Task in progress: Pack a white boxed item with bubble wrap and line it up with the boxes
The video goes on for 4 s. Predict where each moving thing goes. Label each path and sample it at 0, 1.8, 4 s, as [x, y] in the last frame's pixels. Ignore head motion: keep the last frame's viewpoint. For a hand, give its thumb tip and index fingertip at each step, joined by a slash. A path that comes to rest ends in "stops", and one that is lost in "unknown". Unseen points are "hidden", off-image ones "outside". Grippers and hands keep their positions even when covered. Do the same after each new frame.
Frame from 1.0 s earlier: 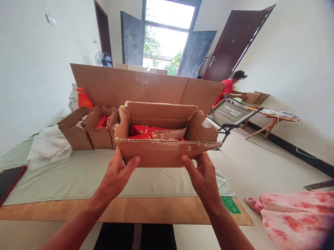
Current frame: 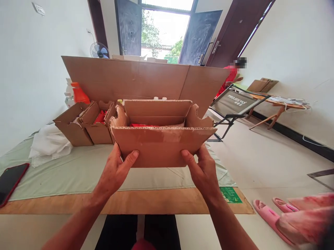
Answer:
cardboard box with red snack packets: [161, 135] [193, 171] hidden
left hand: [137, 147]/[133, 138] [175, 198]/[165, 172] [165, 185]/[171, 179]
right hand: [185, 148]/[186, 148] [211, 183]/[214, 179] unknown

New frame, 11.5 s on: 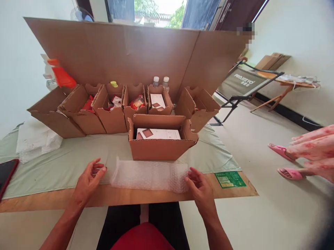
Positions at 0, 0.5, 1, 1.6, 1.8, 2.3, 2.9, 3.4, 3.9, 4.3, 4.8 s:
cardboard box with white boxed item: [161, 140] [161, 140] [182, 135] stops
bubble wrap strip: [149, 176] [165, 173] [165, 173] [150, 176] [146, 177] [144, 187] [130, 185] [126, 179] [129, 174] [130, 172] [129, 171]
left hand: [107, 167]/[103, 161] [144, 154]/[139, 142] [157, 157]/[151, 139] [117, 182]/[117, 167] [107, 173]/[103, 164] [105, 163]/[107, 163] [126, 150]/[133, 141] [123, 213]/[130, 201] [127, 192]/[126, 178] [125, 196]/[130, 187] [126, 198]/[132, 187]
right hand: [187, 176]/[190, 170] [178, 158]/[180, 147] [201, 153]/[200, 148] [180, 184]/[180, 171] [195, 177]/[192, 169] [180, 181]/[178, 178] [153, 212]/[148, 203] [153, 204]/[152, 203] [144, 201]/[137, 196] [143, 190]/[139, 188] [144, 192]/[138, 190]

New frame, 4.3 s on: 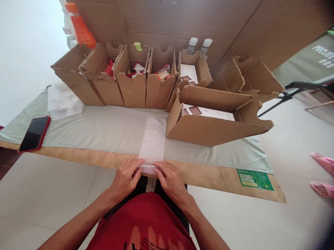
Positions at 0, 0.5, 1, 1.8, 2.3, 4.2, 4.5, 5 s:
bubble wrap strip: [152, 147] [152, 148] [151, 151] [150, 170] [156, 182] outside [205, 97] [187, 121]
left hand: [140, 168]/[145, 162] [140, 170]/[147, 163] [140, 168]/[147, 160] [145, 175]/[149, 166] [152, 181]/[149, 172] [180, 100]/[181, 103] [159, 133]/[161, 137] [163, 134]/[165, 126]
right hand: [158, 168]/[153, 165] [158, 169]/[152, 166] [155, 169]/[150, 165] [153, 181]/[149, 177] [164, 181]/[159, 183] outside [218, 94]/[204, 97] [196, 113]/[184, 121]

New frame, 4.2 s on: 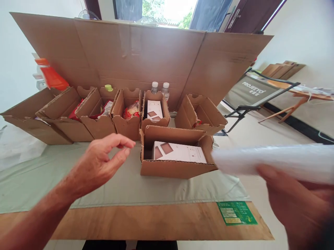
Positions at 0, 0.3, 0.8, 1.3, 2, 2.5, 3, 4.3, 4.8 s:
cardboard box with white boxed item: [177, 155] [177, 155] [177, 155] [177, 155] [169, 146] [162, 141] [140, 127] [176, 160] [178, 156]
bubble wrap strip: [274, 161] [159, 138] [153, 156] [151, 155] [114, 144] [69, 109] [66, 104] [173, 176] [177, 173]
left hand: [129, 147]/[133, 147] [120, 177]/[126, 179] [127, 176]/[132, 163] [138, 174]/[135, 155] [122, 169]/[124, 145] [62, 186]/[80, 137] [78, 174]/[90, 138] [189, 233]/[178, 189] unknown
right hand: [254, 163]/[263, 143] [166, 136]/[155, 138] [157, 149]/[148, 158] unknown

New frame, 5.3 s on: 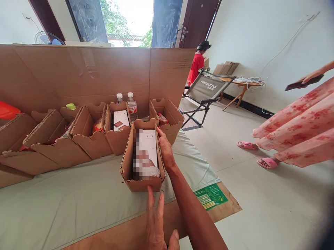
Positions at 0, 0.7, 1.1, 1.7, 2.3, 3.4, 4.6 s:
cardboard box with white boxed item: [144, 156] [153, 152] [154, 152] [154, 152] [149, 140] [151, 123] [142, 120]
bubble wrap strip: [150, 172] [158, 166] [159, 167] [159, 167] [153, 150] hidden hidden
left hand: [178, 225]/[173, 209] [172, 220]/[171, 187] [166, 222]/[169, 192] [161, 216]/[162, 190] [152, 181]/[150, 166] [152, 157]/[150, 145] [137, 207]/[144, 193]

